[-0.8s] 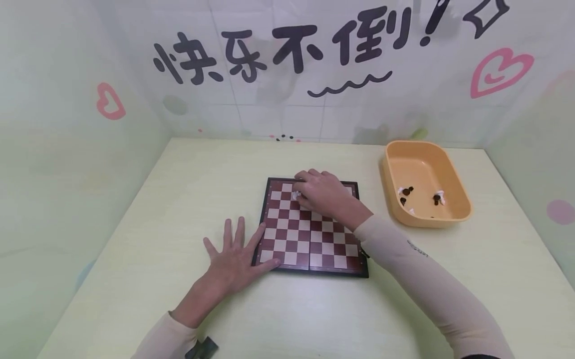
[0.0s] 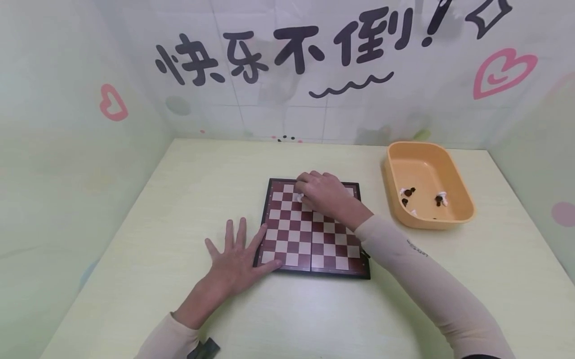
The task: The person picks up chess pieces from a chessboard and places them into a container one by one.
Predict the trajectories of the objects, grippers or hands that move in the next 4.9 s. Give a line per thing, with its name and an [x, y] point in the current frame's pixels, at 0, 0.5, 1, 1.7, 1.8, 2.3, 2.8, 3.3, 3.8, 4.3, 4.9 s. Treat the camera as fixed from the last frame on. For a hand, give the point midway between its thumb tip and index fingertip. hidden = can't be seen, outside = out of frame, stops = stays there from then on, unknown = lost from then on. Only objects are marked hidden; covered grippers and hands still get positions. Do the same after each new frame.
white chess piece: [300, 197] [303, 198] [310, 198] [329, 193] [330, 194] [339, 193] [358, 186] [373, 181] [387, 181] [395, 183] [415, 186]
right hand: [290, 193] [294, 193] [301, 194] [320, 190] [322, 190] [333, 188] [352, 182] [364, 182] [378, 184] [391, 182] [411, 184]

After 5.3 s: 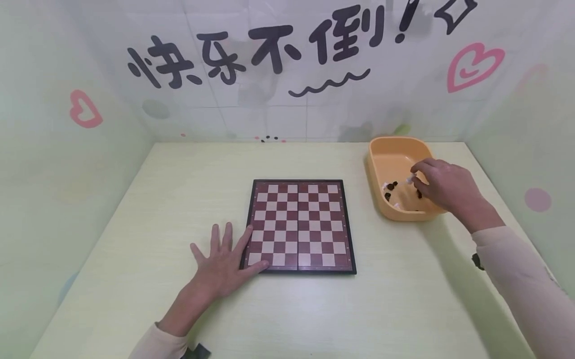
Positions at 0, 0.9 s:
white chess piece: [411, 178] [403, 191]

